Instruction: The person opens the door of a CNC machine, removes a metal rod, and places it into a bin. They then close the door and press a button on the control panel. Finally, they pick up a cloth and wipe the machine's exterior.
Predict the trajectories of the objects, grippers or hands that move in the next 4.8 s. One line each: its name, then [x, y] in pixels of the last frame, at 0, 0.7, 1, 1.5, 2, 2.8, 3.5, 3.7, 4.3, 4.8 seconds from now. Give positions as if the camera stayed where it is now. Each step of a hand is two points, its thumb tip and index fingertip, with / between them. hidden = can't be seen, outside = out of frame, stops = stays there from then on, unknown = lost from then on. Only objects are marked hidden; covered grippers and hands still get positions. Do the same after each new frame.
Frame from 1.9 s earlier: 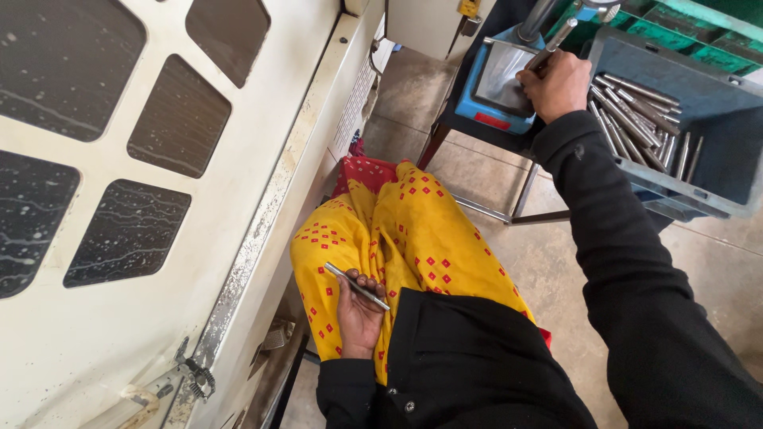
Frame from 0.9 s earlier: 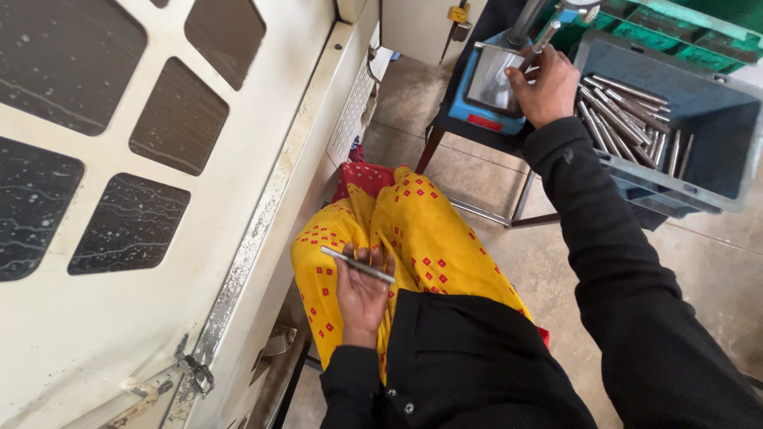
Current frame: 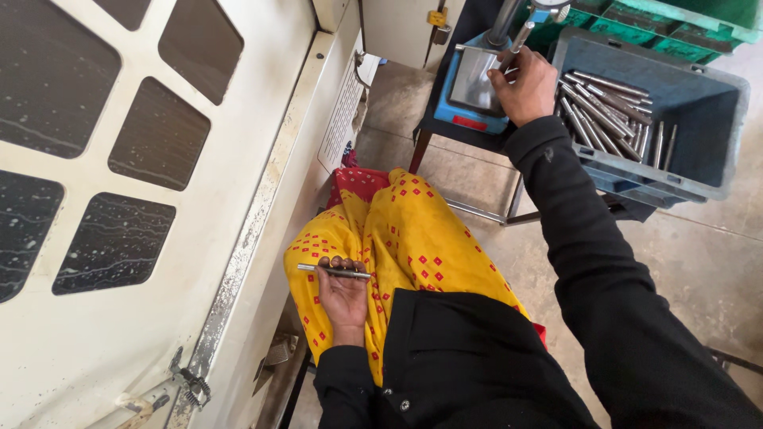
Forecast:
shiny steel rod: [515, 48] [468, 101] [356, 259] [371, 274] [350, 279] [345, 283] [343, 283] [343, 284] [342, 285] [347, 269]
shiny steel rod: [334, 271] [339, 266] [340, 264] [358, 282] [518, 71] [515, 74] [515, 60] [516, 59] [513, 57] [501, 69]
left hand: [316, 267]/[325, 262] [323, 263]/[330, 252] [332, 270]/[342, 247] [353, 264]/[370, 240] [338, 260]/[350, 239] [336, 264]/[346, 246] stops
right hand: [491, 72]/[503, 58] [449, 135]/[453, 136] [368, 278]/[366, 264] [377, 288]/[375, 274] [505, 85]/[506, 77] [498, 99]/[507, 89] [495, 75]/[510, 69] [496, 73]/[511, 68] [495, 73]/[509, 60] [485, 78]/[484, 83]

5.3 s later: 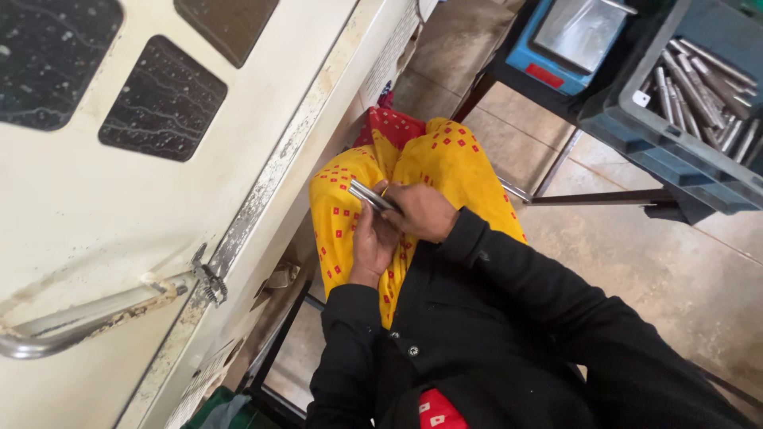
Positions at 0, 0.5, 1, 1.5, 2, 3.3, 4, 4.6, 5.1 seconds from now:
shiny steel rod: [373, 205] [395, 215] [619, 129] [691, 66] hidden [717, 66] [462, 188] [410, 233] [413, 206]
shiny steel rod: [379, 200] [399, 209] [628, 132] [705, 66] hidden [732, 69] [467, 183] [442, 195] [423, 205]
flat notched metal gauge: [641, 99] [641, 99] [641, 99] [641, 99] [638, 100] [674, 86] [452, 175] [399, 202] [393, 206]
left hand: [362, 200]/[385, 184] [375, 200]/[404, 188] [371, 200]/[393, 185] [370, 201]/[389, 186] [370, 201]/[386, 187] [369, 201]/[385, 187] [375, 205]/[404, 197] [384, 206]/[401, 193] [375, 201]/[389, 196]
right hand: [386, 216]/[391, 202] [392, 223]/[388, 209] [627, 114]/[610, 117] [671, 83]/[685, 81] [625, 106]/[656, 97] [686, 78]/[686, 90] [455, 192]/[461, 177] [407, 241]/[407, 224] [420, 215]/[418, 198]

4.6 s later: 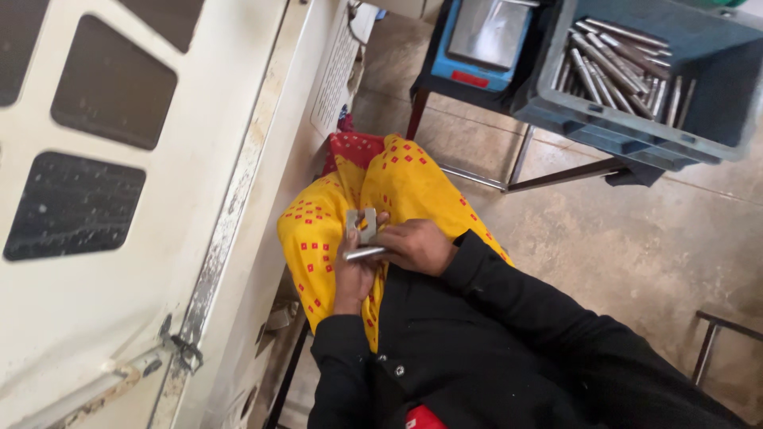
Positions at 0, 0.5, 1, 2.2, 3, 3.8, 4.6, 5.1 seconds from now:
shiny steel rod: [379, 251] [377, 225] [374, 237] [380, 242] [387, 248] [375, 245] [394, 225] [607, 52]
shiny steel rod: [401, 209] [386, 222] [387, 227] [381, 234] [389, 240] [385, 233] [406, 222] [610, 70]
flat notched metal gauge: [361, 225] [359, 229] [360, 241] stops
left hand: [351, 230]/[366, 214] [341, 227]/[354, 220] [343, 228]/[361, 225] [356, 227]/[367, 224] [354, 228]/[371, 234] [352, 225]/[368, 229] stops
right hand: [379, 260]/[375, 243] [385, 232]/[380, 216] [384, 237]/[379, 229] [367, 262]/[379, 238] [366, 263]/[380, 244] [375, 245]/[375, 236] [390, 225]/[387, 220] [604, 48]/[608, 39]

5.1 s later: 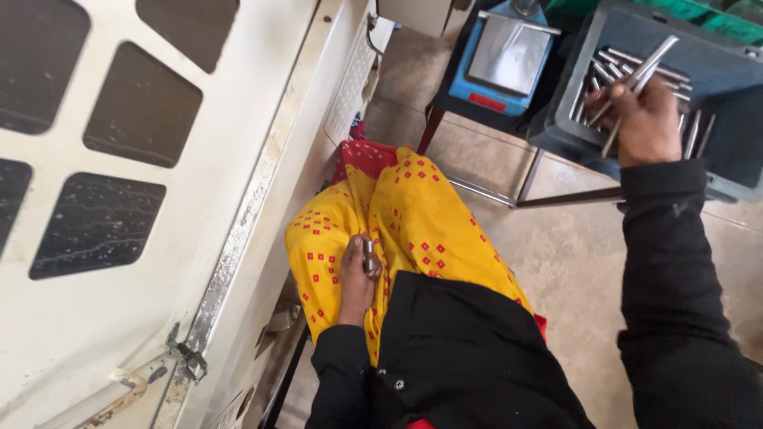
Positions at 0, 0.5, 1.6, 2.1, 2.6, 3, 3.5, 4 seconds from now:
shiny steel rod: [627, 86] outside hidden hidden hidden hidden hidden hidden
shiny steel rod: [629, 104] outside hidden hidden hidden hidden hidden hidden
flat notched metal gauge: [367, 255] [366, 248] [430, 240] hidden hidden hidden hidden hidden
left hand: [356, 237]/[370, 241] [353, 227]/[366, 230] [407, 238]/[411, 217] [194, 420]/[162, 421] outside outside outside outside
right hand: [625, 81]/[630, 73] outside [451, 223]/[443, 221] unknown

